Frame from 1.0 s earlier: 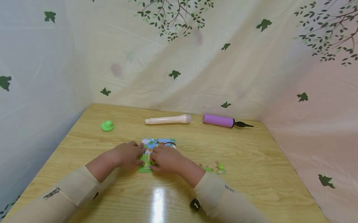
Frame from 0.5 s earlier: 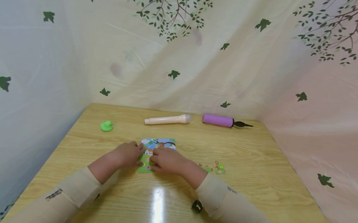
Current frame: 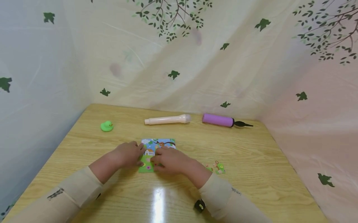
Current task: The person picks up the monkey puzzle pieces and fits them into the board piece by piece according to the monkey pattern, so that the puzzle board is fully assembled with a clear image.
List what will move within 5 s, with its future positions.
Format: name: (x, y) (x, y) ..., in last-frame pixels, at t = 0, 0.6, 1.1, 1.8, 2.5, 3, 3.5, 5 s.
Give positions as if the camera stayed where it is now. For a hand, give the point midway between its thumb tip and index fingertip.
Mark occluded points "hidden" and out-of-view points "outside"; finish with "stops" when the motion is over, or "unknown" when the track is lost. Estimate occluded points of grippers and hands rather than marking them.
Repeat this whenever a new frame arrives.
green and orange puzzle piece: (209, 168) (209, 168) (202, 166) (188, 162) (160, 162) (157, 162) (157, 165) (160, 166)
right hand: (154, 164) (192, 156) (202, 170) (187, 163) (160, 164) (156, 164) (155, 165) (217, 169)

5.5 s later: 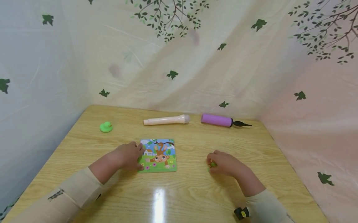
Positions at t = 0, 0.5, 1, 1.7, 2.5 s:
green puzzle piece with yellow spot: (213, 164) (197, 161) (175, 161) (168, 162) (169, 164)
right hand: (210, 168) (195, 165) (173, 163) (165, 165) (168, 167)

